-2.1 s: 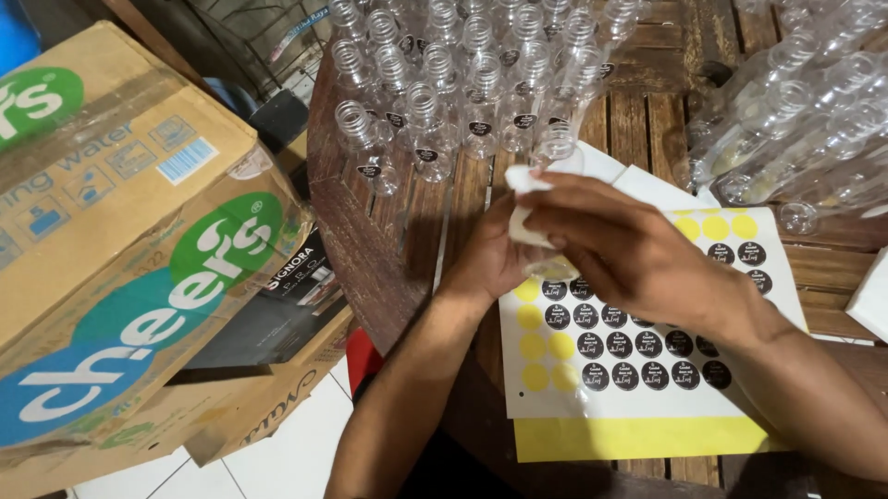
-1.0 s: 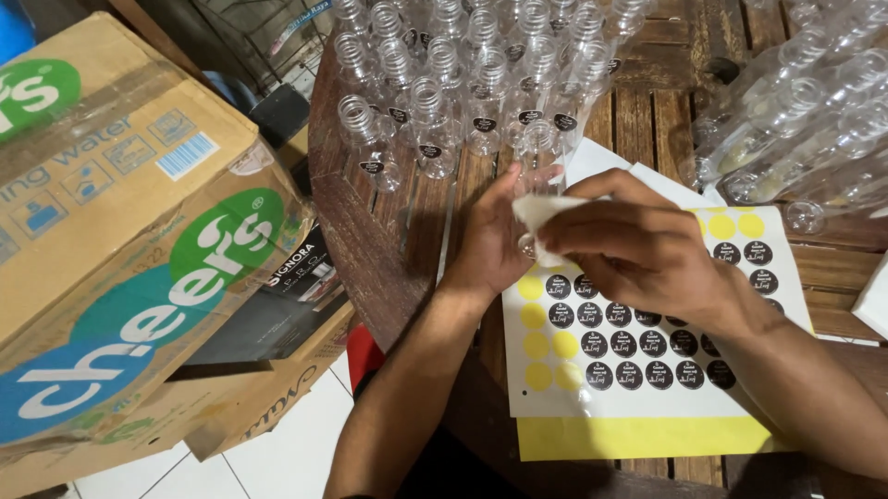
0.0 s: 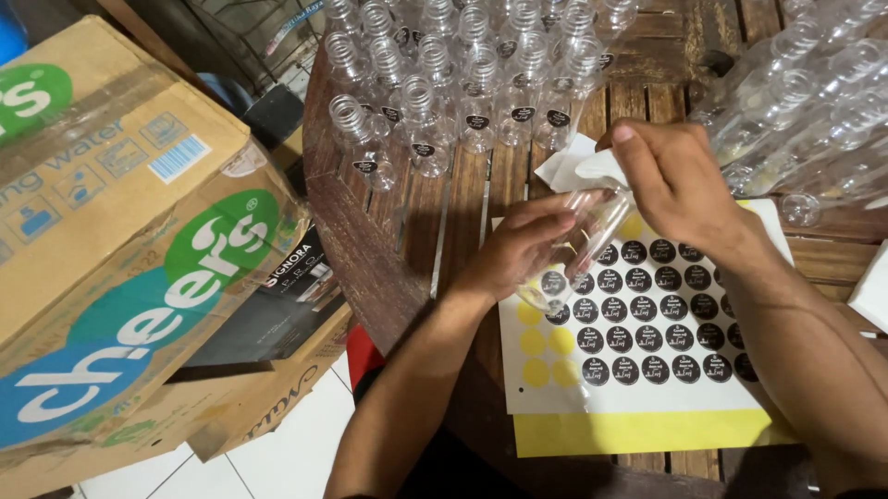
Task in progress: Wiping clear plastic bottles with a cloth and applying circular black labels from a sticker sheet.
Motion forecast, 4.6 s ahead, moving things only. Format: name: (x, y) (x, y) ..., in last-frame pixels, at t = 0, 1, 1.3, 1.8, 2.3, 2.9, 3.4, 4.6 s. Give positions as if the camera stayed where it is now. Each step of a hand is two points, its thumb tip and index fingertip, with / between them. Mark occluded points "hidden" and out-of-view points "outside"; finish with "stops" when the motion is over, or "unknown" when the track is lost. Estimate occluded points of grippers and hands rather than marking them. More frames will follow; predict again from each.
clear plastic bottle: (576, 244) (581, 213) (669, 128) (669, 86) (640, 61) (547, 114) stops
crumpled white cloth: (602, 168) (647, 167) (766, 102) hidden hidden (728, 65) outside hidden
left hand: (573, 221)/(609, 197) (537, 200)/(583, 198) (523, 183)/(573, 199) (592, 253)/(580, 235) (589, 267)/(584, 238) (589, 268)/(587, 234) (595, 269)/(587, 224) (505, 297)/(498, 260)
right hand: (622, 139)/(632, 186) (625, 156)/(595, 134) (726, 84)/(718, 52) (676, 71)/(679, 20) (634, 55)/(638, 8) (693, 60)/(704, 29) (867, 32)/(858, 50) (665, 115)/(668, 86)

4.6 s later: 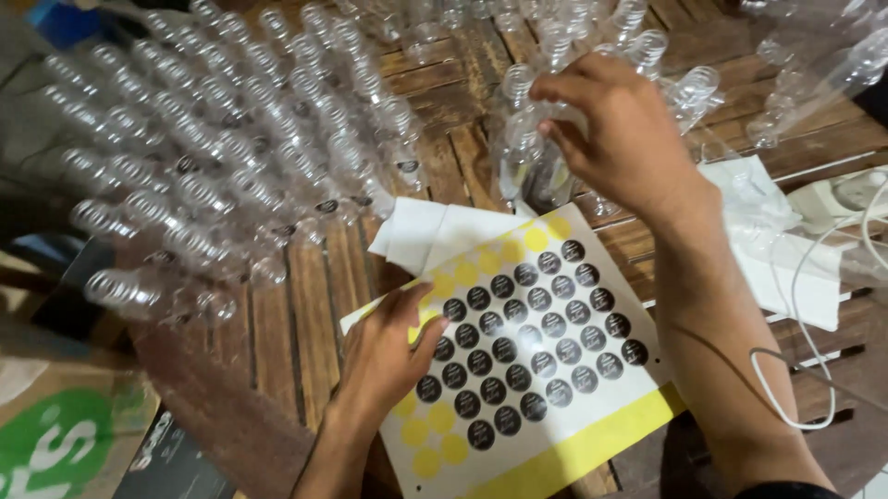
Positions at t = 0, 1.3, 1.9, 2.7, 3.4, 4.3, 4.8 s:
clear plastic bottle: (523, 157) (415, 263) (366, 249) stops
crumpled white cloth: hidden (443, 248) (497, 230) (503, 196) (504, 182) stops
sheet of round black stickers: (505, 353) (505, 353) (505, 353) (505, 353) (505, 353) (533, 311) (532, 300)
round black label: (429, 390) (429, 390) (429, 390) (429, 390) (429, 390) (429, 390) (442, 308)
left hand: (439, 319)/(428, 284) (435, 299)/(392, 238) (392, 277)/(373, 244) (419, 334)/(396, 308) (453, 341)/(414, 294) (466, 317)/(469, 299) (469, 327)/(468, 293)
right hand: (538, 127)/(534, 102) (454, 254)/(426, 227) (500, 234)/(483, 214) (520, 185)/(513, 164) (501, 240)/(499, 236) (478, 306)/(474, 306) (477, 321)/(480, 316)

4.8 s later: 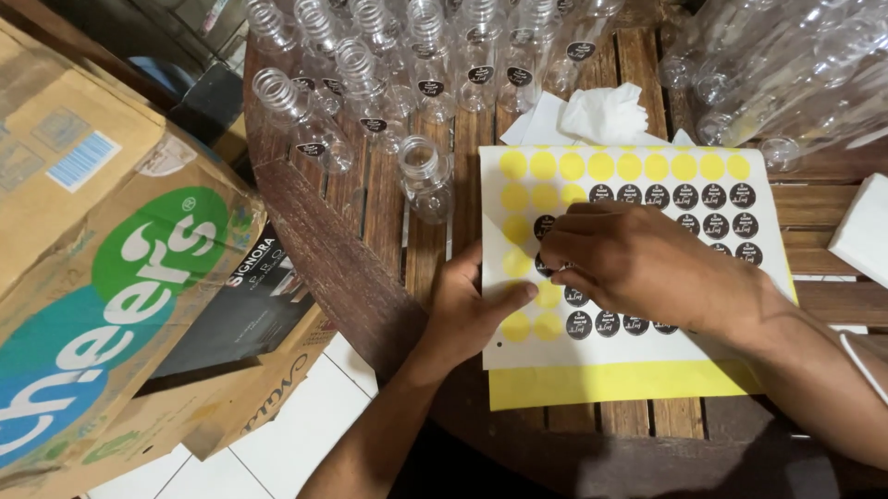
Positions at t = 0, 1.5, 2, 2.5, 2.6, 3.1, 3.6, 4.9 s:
clear plastic bottle: (425, 179) (425, 179) (425, 179) (425, 179) (425, 179) (425, 179) (425, 179) (448, 179)
sheet of round black stickers: (633, 265) (635, 264) (655, 278) stops
round black label: (544, 265) hidden hidden (507, 249) (507, 248) (506, 252) (506, 247) (515, 235)
left hand: (532, 285)/(529, 247) (534, 279)/(502, 221) (517, 285)/(491, 263) (501, 256)/(498, 269) (497, 254)/(499, 258) (487, 259)/(484, 253) (486, 251)/(486, 249) (497, 209)/(465, 174)
right hand: (545, 280)/(550, 274) (584, 244)/(594, 286) (569, 236)/(565, 260) (526, 271)/(544, 288) (522, 274)/(542, 297) (525, 251)/(559, 256) (517, 256)/(546, 247) (528, 250)/(599, 262)

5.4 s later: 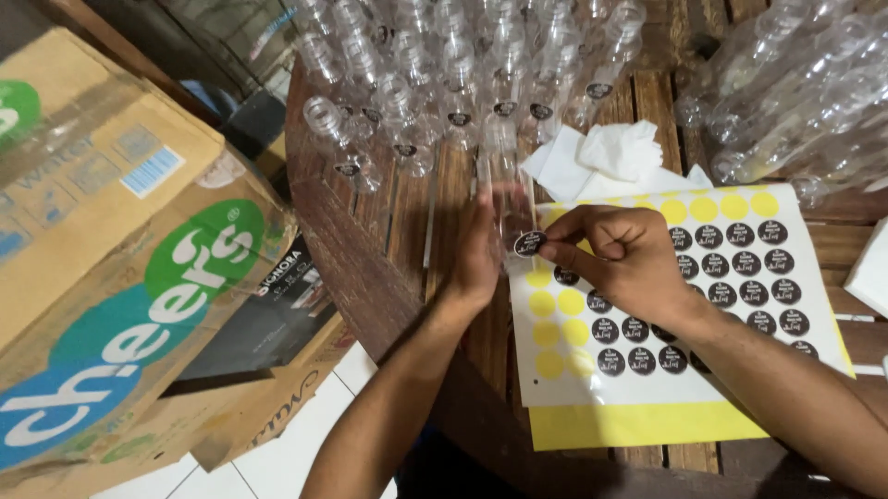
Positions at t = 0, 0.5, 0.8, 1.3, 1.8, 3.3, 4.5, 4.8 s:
clear plastic bottle: (509, 197) (514, 211) stops
left hand: (486, 196)/(521, 184) (486, 205)/(517, 184) (487, 212)/(524, 195) (494, 216)/(530, 195) (494, 220)/(520, 193) (500, 229)/(521, 196) (510, 227)/(520, 192) (510, 225)/(519, 192)

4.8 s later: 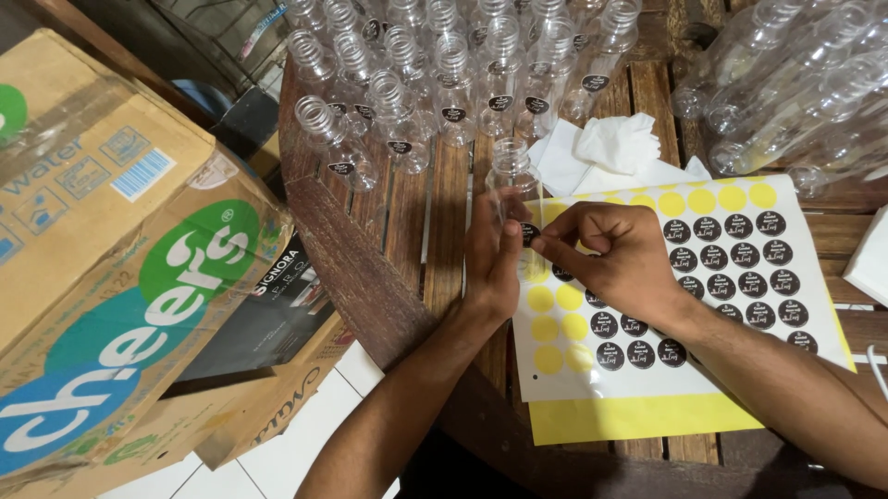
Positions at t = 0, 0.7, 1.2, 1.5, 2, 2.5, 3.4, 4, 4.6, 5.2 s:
clear plastic bottle: (516, 208) (496, 199) (515, 198) stops
clear plastic bottle: (337, 143) (337, 143) (337, 143) (337, 143) (321, 157) (451, 193) (460, 203) stops
round black label: (527, 234) (506, 217) (520, 222) (521, 219) (521, 218) (526, 210) (527, 209) (531, 214) stops
left hand: (506, 223)/(516, 188) (492, 213)/(496, 177) (477, 213)/(504, 170) (384, 161)/(301, 138) (387, 187)/(323, 164) (467, 253)/(445, 207) (481, 263)/(447, 207) stops
right hand: (538, 245)/(608, 263) (536, 246)/(584, 249) (520, 266)/(538, 205) (521, 266)/(540, 206) (521, 267)/(537, 207) (530, 261)/(536, 200) (530, 262)/(531, 202) stops

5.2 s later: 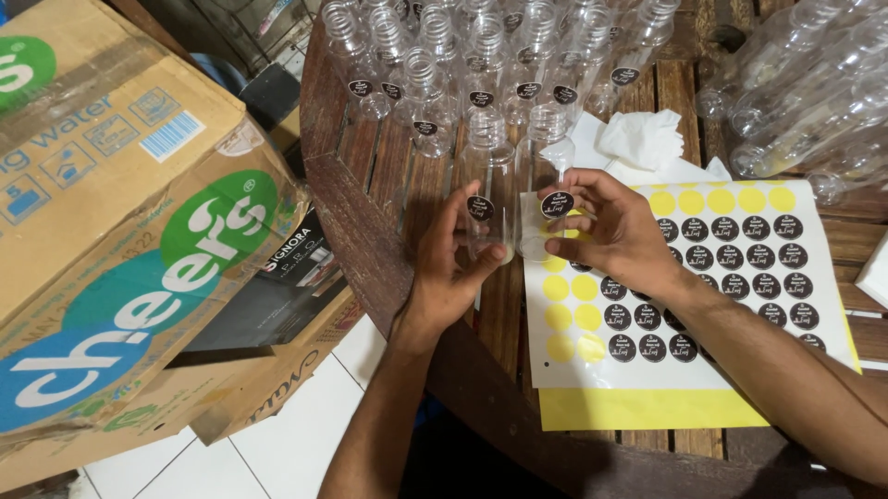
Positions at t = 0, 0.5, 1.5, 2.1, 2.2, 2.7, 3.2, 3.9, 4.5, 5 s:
clear plastic bottle: (545, 184) (544, 185) (544, 185) (544, 185) (543, 185) (547, 185) (543, 185) (539, 187) (523, 186) (525, 200)
clear plastic bottle: (488, 187) (489, 187) (489, 190) (490, 191) (490, 191) (421, 166) (376, 118) (376, 109) stops
round black label: (556, 204) (555, 206) (554, 206) (553, 208) (553, 206) (557, 207) (554, 208) (548, 210) (539, 205) (540, 222)
left hand: (504, 249)/(473, 184) (506, 251)/(473, 185) (521, 265)/(469, 193) (521, 263)/(469, 191) (521, 263)/(468, 193) (471, 222)/(417, 171) (405, 158)/(364, 114) (386, 164)/(334, 119) (504, 174)/(543, 163) (507, 184)/(537, 173)
right hand: (545, 251)/(551, 189) (545, 251)/(551, 189) (549, 253)/(556, 194) (545, 252)/(554, 194) (546, 252)/(555, 194) (545, 253)/(555, 192) (548, 254)/(556, 196) (544, 255)/(549, 193) (546, 247)/(551, 197) (557, 234)/(555, 225)

